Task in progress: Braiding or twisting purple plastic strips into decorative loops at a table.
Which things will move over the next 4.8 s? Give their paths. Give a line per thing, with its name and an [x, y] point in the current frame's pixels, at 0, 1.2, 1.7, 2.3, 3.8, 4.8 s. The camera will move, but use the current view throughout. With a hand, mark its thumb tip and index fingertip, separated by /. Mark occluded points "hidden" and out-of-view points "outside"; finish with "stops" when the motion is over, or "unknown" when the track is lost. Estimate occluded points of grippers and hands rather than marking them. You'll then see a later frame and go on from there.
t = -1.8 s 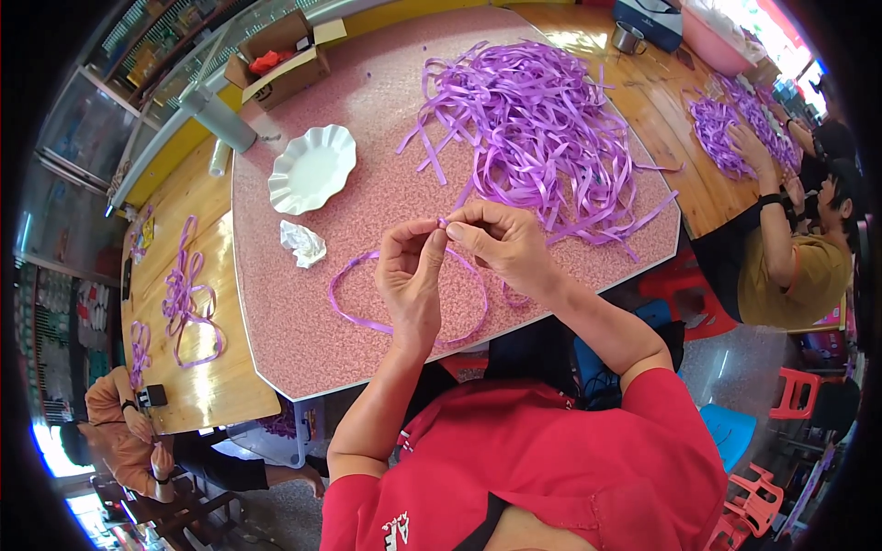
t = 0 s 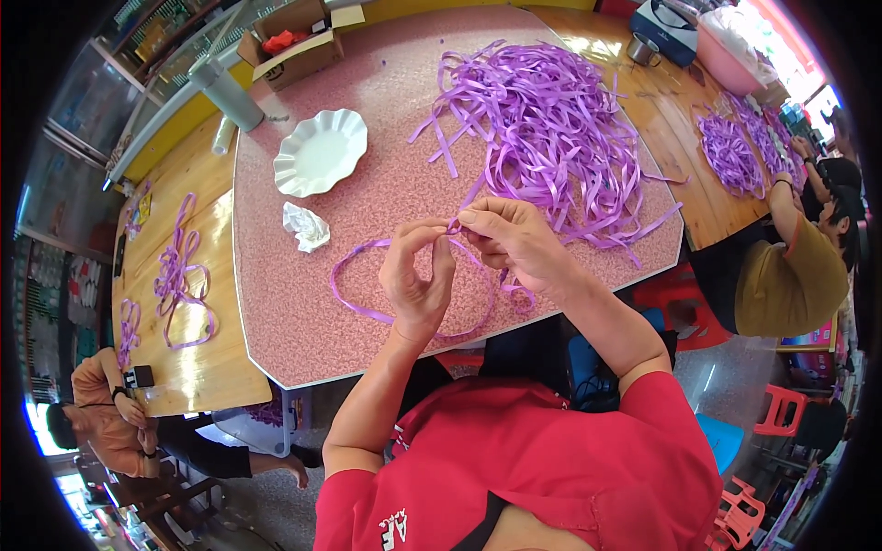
purple ribbon strip: [469, 234] [477, 235] [482, 233] [494, 231] [492, 238] [500, 237]
left hand: [442, 238]/[439, 229] [449, 243]/[447, 234] [457, 244]/[453, 238] [463, 243]/[463, 239] [467, 247]/[464, 244] [472, 253]/[462, 226]
right hand: [468, 213]/[466, 225] [473, 238]/[466, 234] [473, 233]/[474, 230] [485, 239]/[480, 229] [484, 246]/[474, 230] [490, 242]/[487, 233]

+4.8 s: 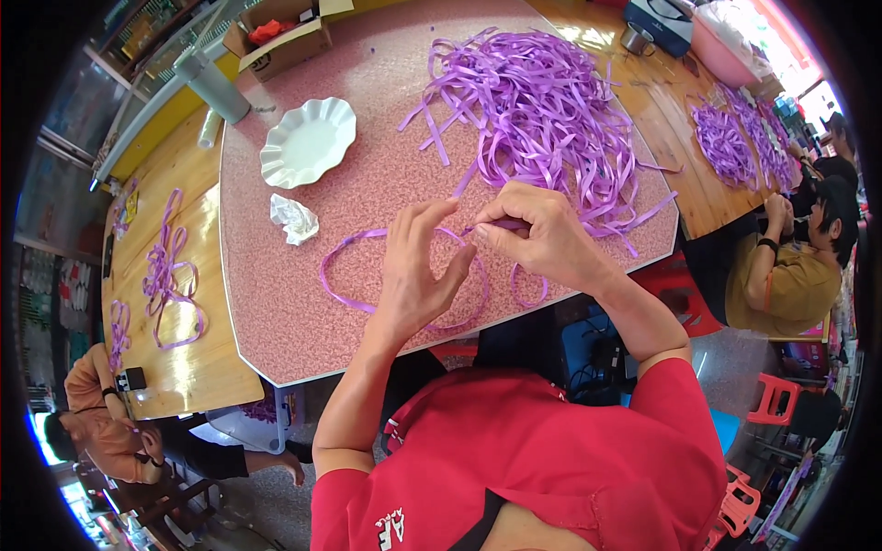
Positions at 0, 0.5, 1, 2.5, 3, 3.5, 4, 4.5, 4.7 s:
purple ribbon strip: [496, 226] [464, 253] [464, 248] [482, 221] [434, 210] [454, 239] [431, 246] [435, 243] [454, 220]
left hand: [467, 242]/[457, 214] [446, 266]/[438, 268] [408, 257]/[398, 265] [431, 222]/[434, 250] [223, 250]/[234, 269] [198, 274]/[202, 275] [546, 280]/[563, 245] [487, 224]/[521, 197] [403, 210]/[433, 178]
right hand: [486, 231]/[483, 221] [476, 252]/[479, 247] [497, 228]/[493, 210] [528, 222]/[523, 204] [605, 201]/[604, 199] [608, 199]/[599, 192] [557, 245]/[553, 222] [525, 263]/[530, 242] [600, 243]/[606, 233]

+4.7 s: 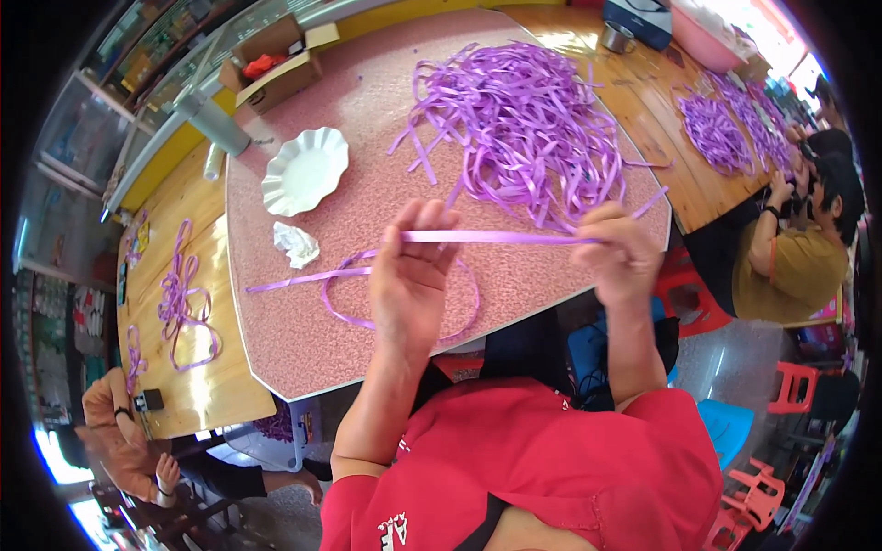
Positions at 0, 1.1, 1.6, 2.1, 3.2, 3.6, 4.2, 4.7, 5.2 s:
purple ribbon strip: [434, 237] [474, 290] [473, 291] [474, 294] [477, 297] [477, 288] [480, 273] [477, 277] [478, 283]
left hand: [388, 231]/[415, 199] [473, 262]/[465, 272] [475, 248]/[477, 237] [458, 248]/[461, 236] [471, 255]/[471, 245] [473, 254]/[471, 245] [472, 257]/[468, 250] [466, 254]/[461, 246] [469, 266]/[466, 258]
right hand: [577, 246]/[583, 236] [470, 260]/[460, 244] [482, 237]/[470, 231] [488, 237]/[471, 217] [490, 245]/[482, 232] [488, 249]/[482, 240] [486, 255]/[478, 244] [487, 257]/[477, 232] [491, 256]/[483, 245]

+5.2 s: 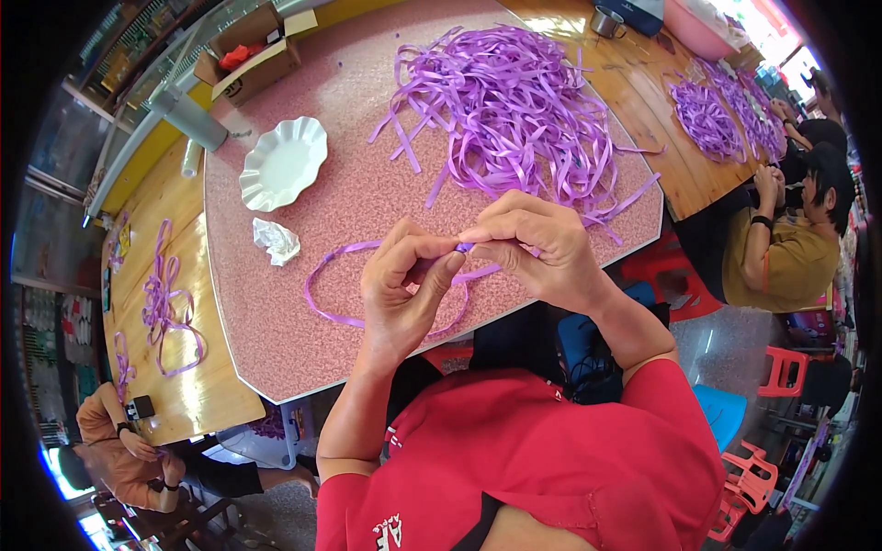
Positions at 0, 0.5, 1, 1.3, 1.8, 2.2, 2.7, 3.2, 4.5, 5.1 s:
purple ribbon strip: [466, 275] [467, 277] [491, 266] [514, 264] [570, 247] [569, 243] [411, 274] [409, 293] stops
purple ribbon strip: hidden hidden hidden hidden hidden hidden hidden [562, 129] [552, 31] [469, 158]
left hand: [456, 260]/[453, 251] [459, 246]/[456, 242] [471, 252]/[468, 238] [459, 252]/[456, 247] [459, 258]/[464, 256] [438, 240]/[462, 249] [351, 275]/[356, 272] [359, 283]/[345, 256] [432, 273]/[428, 253] [421, 248]/[451, 238]
right hand: [479, 249]/[471, 238] [477, 244]/[466, 229] [480, 245]/[476, 231] [478, 256]/[474, 242] [483, 267]/[477, 257] [478, 247]/[464, 230] [475, 223]/[462, 212] [570, 130]/[572, 125] [567, 32]/[563, 33] [464, 281]/[469, 267]

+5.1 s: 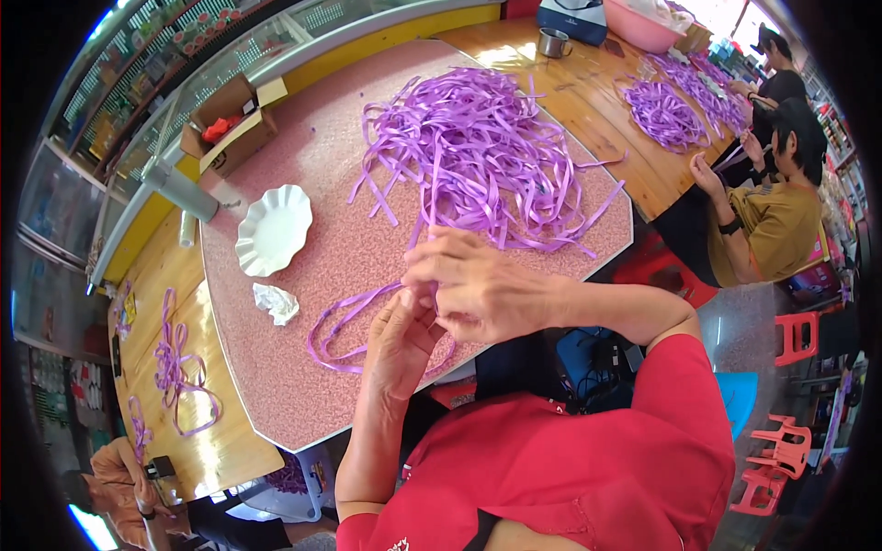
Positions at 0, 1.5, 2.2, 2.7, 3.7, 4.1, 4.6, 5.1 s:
purple ribbon strip: [434, 207] [406, 293] [424, 254] [425, 247] [425, 276] [418, 287] [410, 285] [409, 282]
left hand: [404, 293]/[430, 280] [381, 291]/[402, 304] [271, 240]/[263, 238] [299, 237]/[295, 255] [412, 290]/[412, 290] [412, 311]/[400, 310] [413, 298]/[410, 300] [410, 300]/[404, 299]
right hand: [446, 317]/[449, 304] [415, 298]/[405, 292] [434, 257]/[434, 252] [430, 251]/[430, 244] [430, 279]/[420, 273] [428, 275]/[426, 270] [417, 291]/[423, 292] [417, 286]/[413, 289]

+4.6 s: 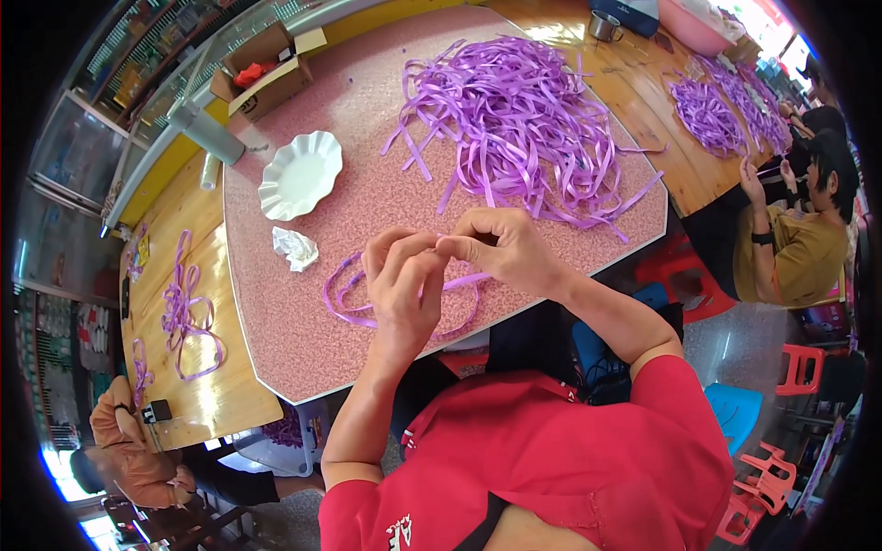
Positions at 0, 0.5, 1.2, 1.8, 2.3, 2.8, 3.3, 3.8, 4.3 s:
purple ribbon strip: [441, 241] [440, 238] [437, 246] [445, 236] [439, 236] [439, 234] [436, 241] [467, 237] [464, 237]
left hand: [441, 255]/[439, 256] [439, 257]/[433, 254] [425, 239]/[414, 217] [437, 246]/[401, 210] [435, 247]/[424, 241] [431, 245]/[426, 233] [424, 247]/[415, 239] [434, 249]/[427, 243] [440, 252]/[434, 240]
right hand: [447, 248]/[452, 251] [447, 244]/[443, 246] [453, 250]/[446, 241] [453, 239]/[451, 231] [446, 240]/[442, 238] [447, 231]/[442, 235] [449, 244]/[439, 239] [452, 244]/[446, 235] [456, 247]/[447, 235]

